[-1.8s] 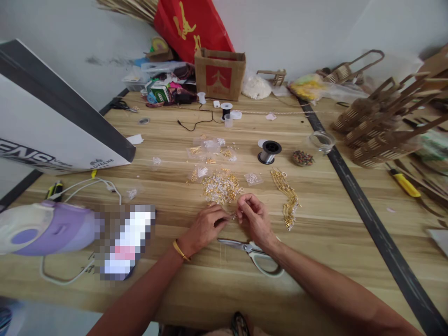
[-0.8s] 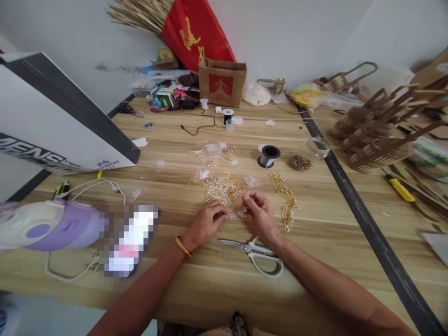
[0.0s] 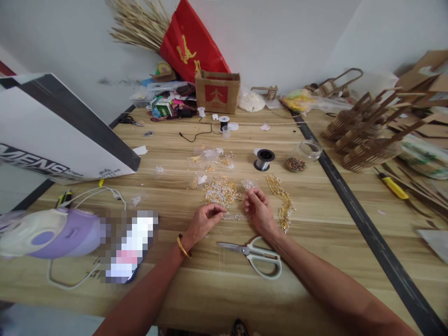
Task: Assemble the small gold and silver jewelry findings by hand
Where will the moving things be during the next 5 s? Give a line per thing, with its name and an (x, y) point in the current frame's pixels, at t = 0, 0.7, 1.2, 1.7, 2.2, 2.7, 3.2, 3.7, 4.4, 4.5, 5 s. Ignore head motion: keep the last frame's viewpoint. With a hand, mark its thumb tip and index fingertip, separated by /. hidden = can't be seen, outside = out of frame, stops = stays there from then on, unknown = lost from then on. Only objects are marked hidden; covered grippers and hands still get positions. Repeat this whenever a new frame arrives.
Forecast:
left hand: (226, 215)/(226, 214) (222, 216)/(230, 213) (222, 220)/(226, 222) (225, 218)/(227, 220) (225, 218)/(225, 219) (228, 218)/(228, 218) (234, 216)/(232, 216) (230, 218)/(228, 216) (228, 224)/(235, 225) (230, 224)/(235, 226) (235, 228)/(238, 230)
right hand: (249, 191)/(250, 196) (250, 190)/(253, 196) (243, 196)/(243, 200) (231, 209)/(231, 210) (232, 208)/(231, 211) (232, 210)/(231, 211) (235, 205)/(234, 207) (242, 198)/(242, 201) (236, 206)/(236, 209) stops

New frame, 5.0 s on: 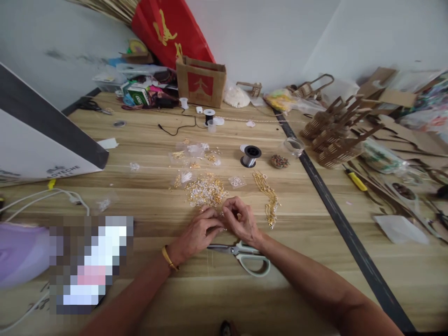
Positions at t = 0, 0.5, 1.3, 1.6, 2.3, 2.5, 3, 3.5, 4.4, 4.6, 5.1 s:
small beaded jewelry piece on thin wire: (221, 216) (218, 219) (216, 222) (216, 224) (220, 221) stops
left hand: (224, 229)/(227, 231) (224, 230)/(224, 232) (219, 228)/(223, 229) (219, 225)/(222, 228) (217, 228)/(225, 228) (215, 225)/(221, 226) (210, 220)/(217, 224) (207, 219)/(217, 221) (214, 220)/(218, 221) (215, 223)/(216, 226) (220, 230)/(218, 233)
right hand: (223, 209)/(224, 212) (220, 210)/(221, 213) (217, 217)/(219, 219) (215, 216)/(216, 219) (228, 220)/(226, 222) (227, 223)/(226, 225) (225, 219)/(227, 221) (230, 218)/(229, 218) (227, 231)/(223, 231) (225, 233)/(220, 232) (223, 232)/(218, 229)

